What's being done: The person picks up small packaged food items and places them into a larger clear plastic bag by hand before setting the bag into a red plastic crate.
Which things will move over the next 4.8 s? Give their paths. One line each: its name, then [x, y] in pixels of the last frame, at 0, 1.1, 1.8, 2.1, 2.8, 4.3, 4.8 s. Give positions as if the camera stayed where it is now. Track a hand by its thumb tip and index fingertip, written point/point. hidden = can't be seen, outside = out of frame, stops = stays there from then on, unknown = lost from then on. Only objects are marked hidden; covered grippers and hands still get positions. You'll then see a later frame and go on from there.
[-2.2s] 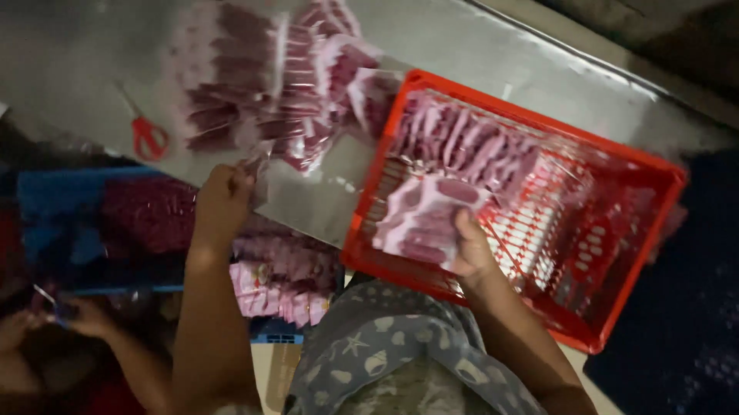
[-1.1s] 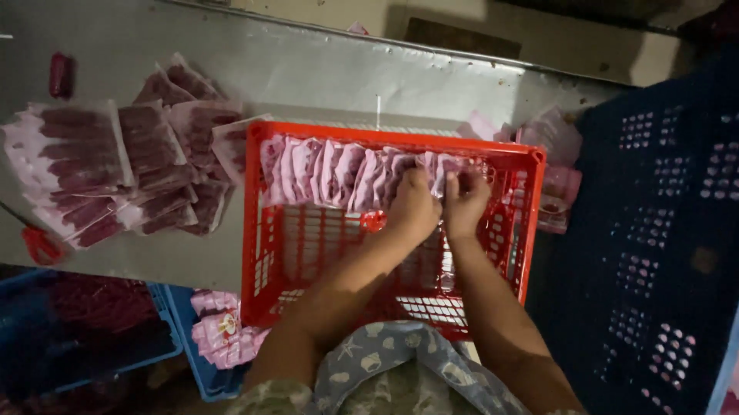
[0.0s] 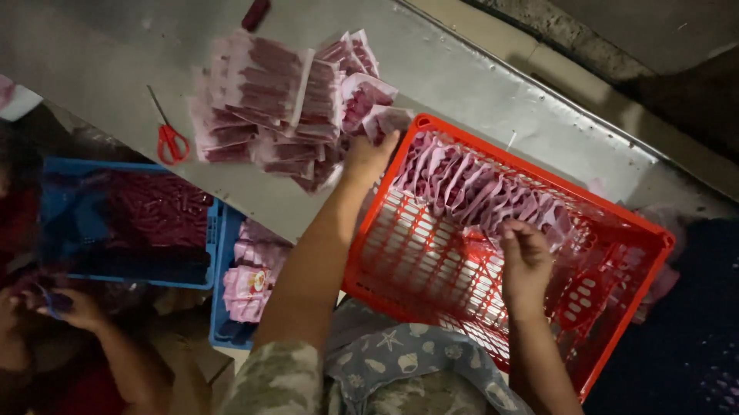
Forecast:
clear pack of red sausages: [387, 124] [446, 248] [500, 217] [498, 213] [509, 234] [489, 253] [486, 257]
clear pack of red sausages: [365, 99] [367, 100] [382, 71] [476, 178] [505, 234] hidden hidden
clear pack of red sausages: hidden [378, 137] [378, 137] [378, 137] [376, 145] [482, 250] [480, 254]
left hand: [407, 140]/[388, 146] [375, 132]/[355, 95] [358, 58]/[365, 58] [463, 123]/[482, 139] [368, 159]/[371, 161] [481, 267]/[472, 217] [469, 249]/[466, 223]
right hand: [504, 229]/[506, 223] [481, 243]/[464, 221] [561, 233]/[516, 185] [555, 218]/[498, 159] [543, 244]/[522, 198] [512, 261]/[472, 235] [509, 257]/[475, 232]

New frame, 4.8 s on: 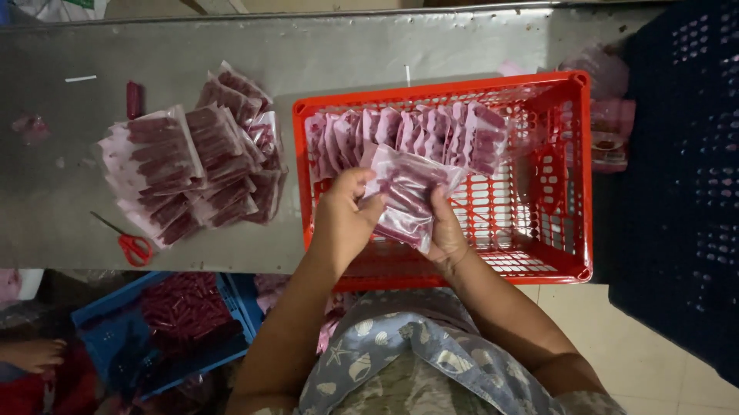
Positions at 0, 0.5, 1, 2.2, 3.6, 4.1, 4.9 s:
clear pack of red sausages: [406, 198] [431, 200] [507, 133] [487, 122] [509, 116] hidden hidden
clear pack of red sausages: [406, 198] [429, 201] [507, 134] hidden hidden hidden hidden
clear pack of red sausages: hidden hidden hidden hidden [378, 112] [565, 82] [570, 79]
left hand: [384, 201]/[373, 178] [389, 175]/[383, 158] [512, 153]/[473, 117] [285, 195]/[277, 178] [329, 147]/[326, 145] [564, 124]/[523, 109] [521, 133]/[503, 112]
right hand: [436, 185]/[403, 180] [458, 188]/[436, 190] [527, 142]/[570, 112] [492, 126]/[507, 98] [460, 174]/[457, 154] [531, 138]/[545, 104] [545, 142]/[538, 126]

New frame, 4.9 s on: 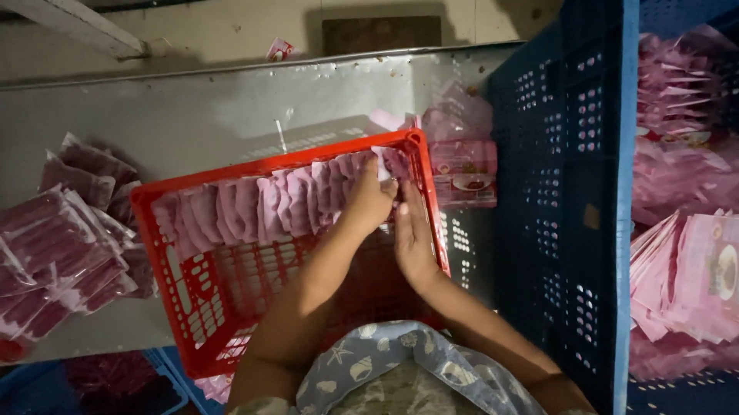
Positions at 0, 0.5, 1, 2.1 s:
clear pack of red sausages: [393, 167] [362, 182] [343, 224] [128, 348]
clear pack of red sausages: hidden hidden [63, 298] [50, 317]
left hand: [395, 186]/[380, 162] [400, 197]/[391, 160] [85, 302]/[95, 299] [8, 367]/[34, 368]
right hand: [403, 207]/[403, 184] [400, 187]/[409, 160] [388, 201]/[395, 180] [71, 292]/[72, 283]

